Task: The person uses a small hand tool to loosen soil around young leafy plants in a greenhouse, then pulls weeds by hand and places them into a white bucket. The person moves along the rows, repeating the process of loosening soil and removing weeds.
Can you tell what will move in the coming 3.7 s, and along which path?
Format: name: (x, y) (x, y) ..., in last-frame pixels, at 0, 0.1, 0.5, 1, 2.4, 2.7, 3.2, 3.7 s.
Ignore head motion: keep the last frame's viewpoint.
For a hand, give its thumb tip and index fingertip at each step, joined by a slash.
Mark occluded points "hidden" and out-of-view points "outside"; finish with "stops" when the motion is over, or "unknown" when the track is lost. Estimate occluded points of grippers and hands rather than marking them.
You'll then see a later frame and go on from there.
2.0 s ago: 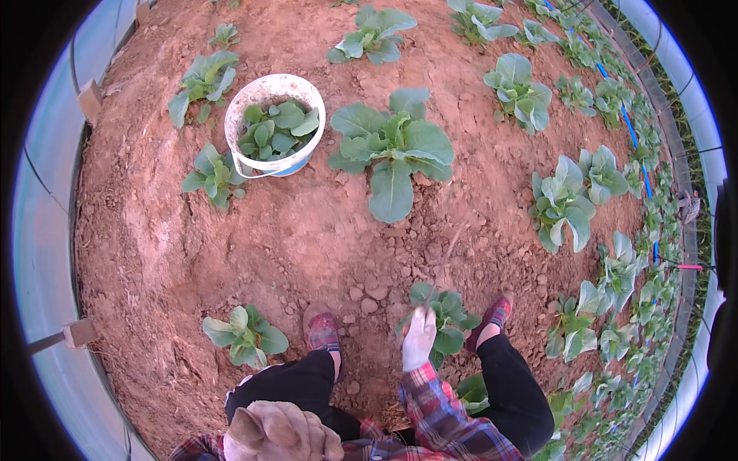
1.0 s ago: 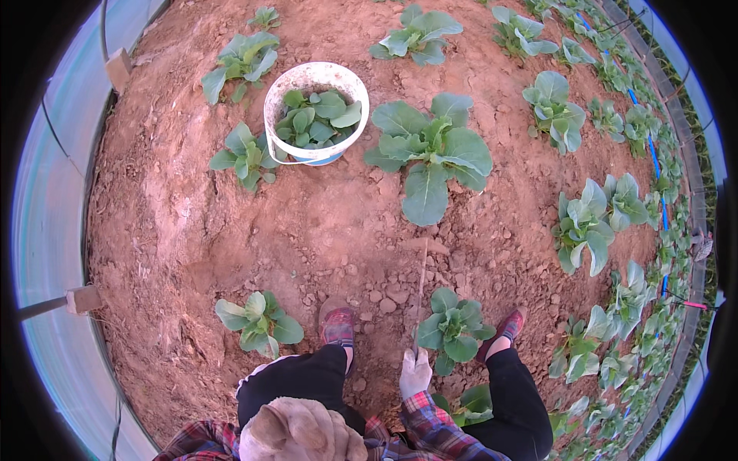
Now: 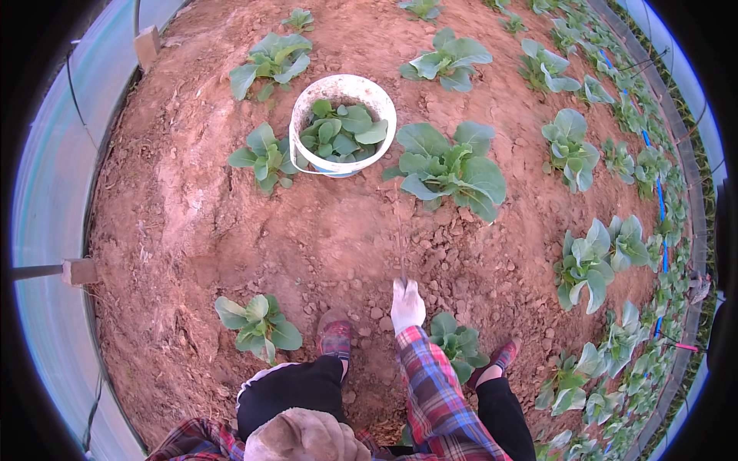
small hand hoe: (402, 244) (403, 246) (376, 326) (365, 239) (382, 332) (343, 248) (346, 322) (309, 255)
left hand: (273, 449)/(302, 442) (276, 442)/(304, 436) (264, 446)/(284, 445) (276, 446)/(292, 448) (321, 452)/(352, 445) (326, 451)/(358, 444) (308, 452)/(343, 443) (324, 452)/(358, 444)
right hand: (397, 282)/(405, 289) (397, 280)/(404, 287) (376, 383)/(381, 388) (372, 272)/(382, 279) (394, 379)/(404, 383) (351, 284)/(365, 289) (371, 368)/(385, 368) (326, 294)/(342, 293)

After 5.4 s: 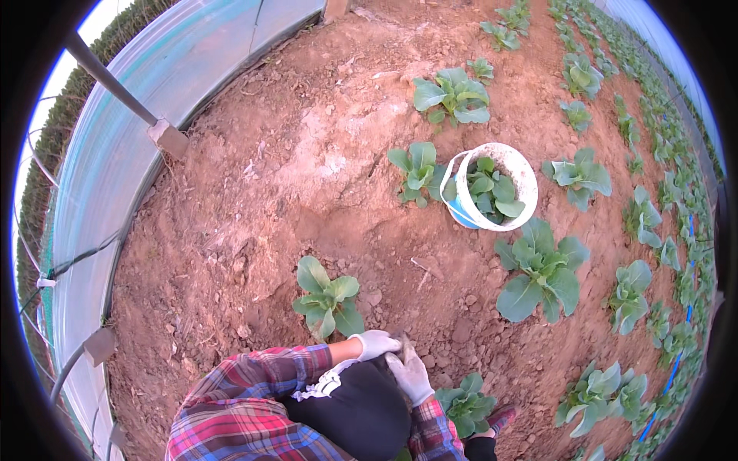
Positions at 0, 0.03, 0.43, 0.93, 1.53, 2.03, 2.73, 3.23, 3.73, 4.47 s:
small hand hoe: (413, 305) (409, 300) (327, 217) (330, 229) (309, 174) (243, 268) (289, 189) (243, 268) (337, 136) (307, 170)
left hand: (399, 344)/(389, 348) (394, 340)/(385, 346) (325, 250)/(320, 247) (314, 258)/(302, 258) (302, 205)/(300, 210) (235, 304)/(235, 302) (275, 222)/(272, 225) (239, 300)/(235, 307) (332, 157)/(325, 167) (289, 207)/(292, 202)
right hand: (391, 352)/(404, 335) (393, 354)/(405, 337) (427, 374)/(427, 367) (428, 370)/(425, 367) (427, 372)/(426, 368) (428, 372)/(429, 367) (433, 372)/(433, 367) (420, 373)/(421, 369) (429, 381)/(429, 378) (425, 377)/(424, 375)

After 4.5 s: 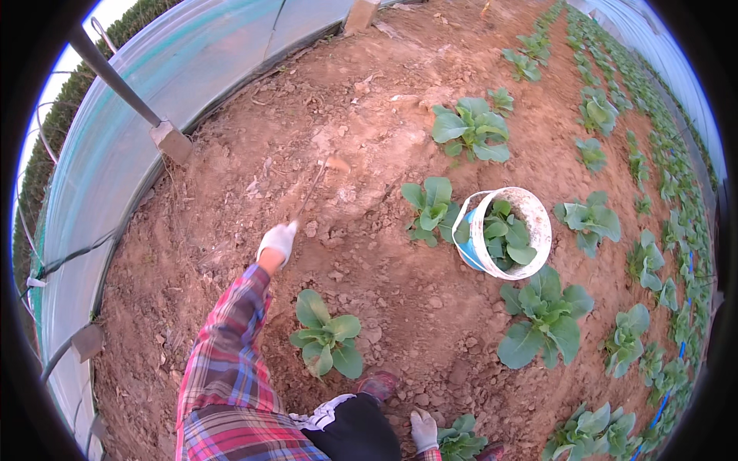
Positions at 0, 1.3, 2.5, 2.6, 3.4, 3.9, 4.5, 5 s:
small hand hoe: (309, 194) (306, 205) (347, 204) (362, 195) (307, 237) (322, 239) (356, 227) (341, 266)
left hand: (287, 232)/(291, 227) (296, 244)/(286, 245) (333, 239)/(318, 239) (350, 222)/(335, 223) (285, 282)/(270, 282) (303, 285)/(287, 289) (336, 258)/(315, 261) (311, 295)/(294, 293)

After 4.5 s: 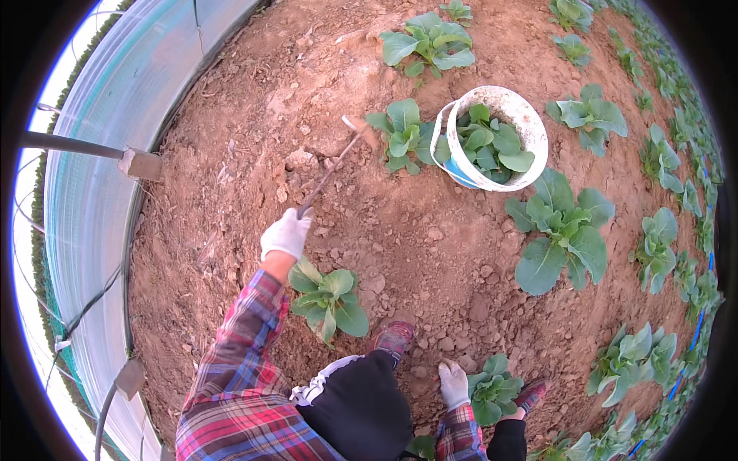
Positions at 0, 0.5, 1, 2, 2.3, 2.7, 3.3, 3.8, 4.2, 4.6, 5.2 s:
small hand hoe: (327, 176) (325, 220) (325, 198) (344, 205) stops
bunch of plucked green leaves: hidden hidden hidden (338, 285) (338, 285) (334, 287) (330, 290) (322, 290) (317, 287) (317, 293) (319, 284)
left hand: (312, 213)/(295, 223) (300, 259)/(285, 262) (305, 240)/(293, 239) (315, 300)/(317, 299) (320, 300)/(325, 284) (357, 297)/(346, 288) (330, 293)/(323, 289) (326, 287)/(318, 283) (322, 281)/(312, 277) (326, 289)/(313, 287) (326, 291)/(321, 284)
right hand: (441, 365)/(441, 360) (439, 364)/(439, 360) (437, 362)/(437, 357) (415, 347)/(412, 341) (342, 340)/(337, 329) (332, 341)/(326, 337) stops

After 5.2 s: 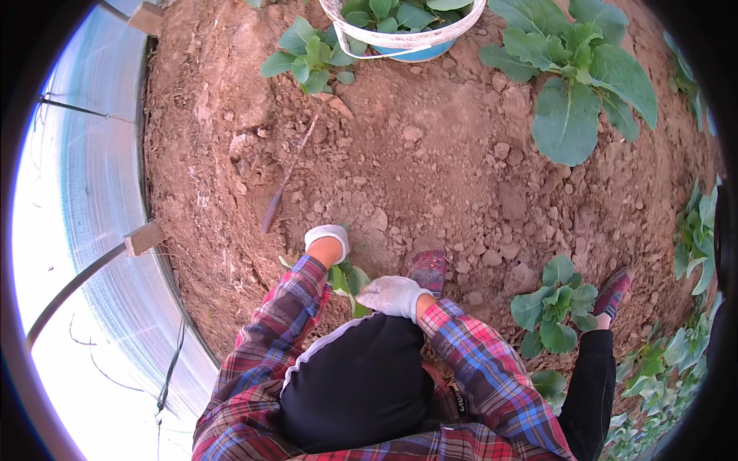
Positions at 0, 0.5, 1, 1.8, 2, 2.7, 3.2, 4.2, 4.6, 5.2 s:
small hand hoe: (295, 161) (295, 161) (295, 161) (295, 161) (302, 156) (449, 189) (471, 163) (485, 165) (651, 242) (648, 197)
bunch of plucked green leaves: (343, 240) (344, 234) (308, 185) outside stops
left hand: (343, 247)/(338, 241) (346, 245)/(340, 241) (312, 171)/(317, 168) (311, 163)/(306, 164) (312, 171)/(302, 164) (444, 195)/(440, 180) (468, 301)/(452, 290) (461, 276)/(446, 288) (458, 275)/(445, 285) (471, 252)/(461, 245)
right hand: (359, 299)/(363, 295) (359, 299)/(360, 297) (369, 294)/(370, 285) (416, 283)/(413, 266) (417, 280)/(414, 264) (450, 246)/(460, 231) (477, 234)/(488, 212) (492, 232)/(500, 213) (604, 288)/(605, 267) (640, 252)/(641, 240)

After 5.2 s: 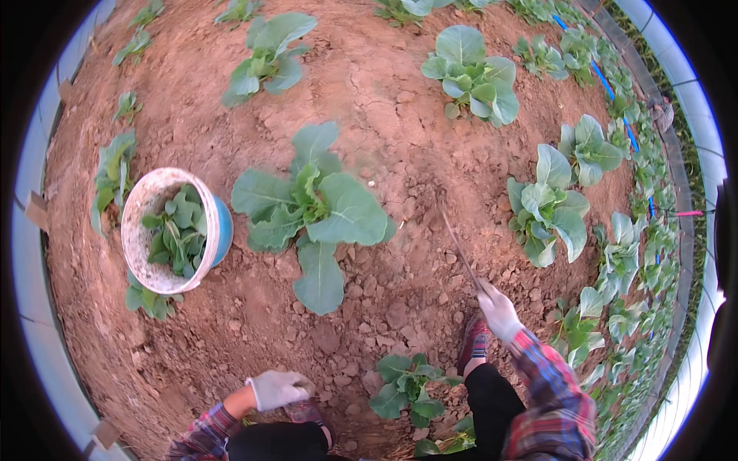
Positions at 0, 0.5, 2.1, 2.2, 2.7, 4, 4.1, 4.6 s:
small hand hoe: (460, 250) (493, 301) (520, 168) (518, 169) (503, 232) (465, 237) (482, 217) (473, 195)
left hand: (310, 392)/(309, 386) (245, 333)/(248, 328) outside outside/(359, 459) outside outside/(399, 453) outside/(395, 451) outside/(388, 450)
right hand: (480, 295)/(479, 282) (510, 335)/(509, 323) (502, 187)/(508, 184) (500, 183)/(507, 180) (495, 271)/(498, 256) (474, 289)/(479, 270) (481, 270)/(490, 250) (475, 235)/(481, 218)

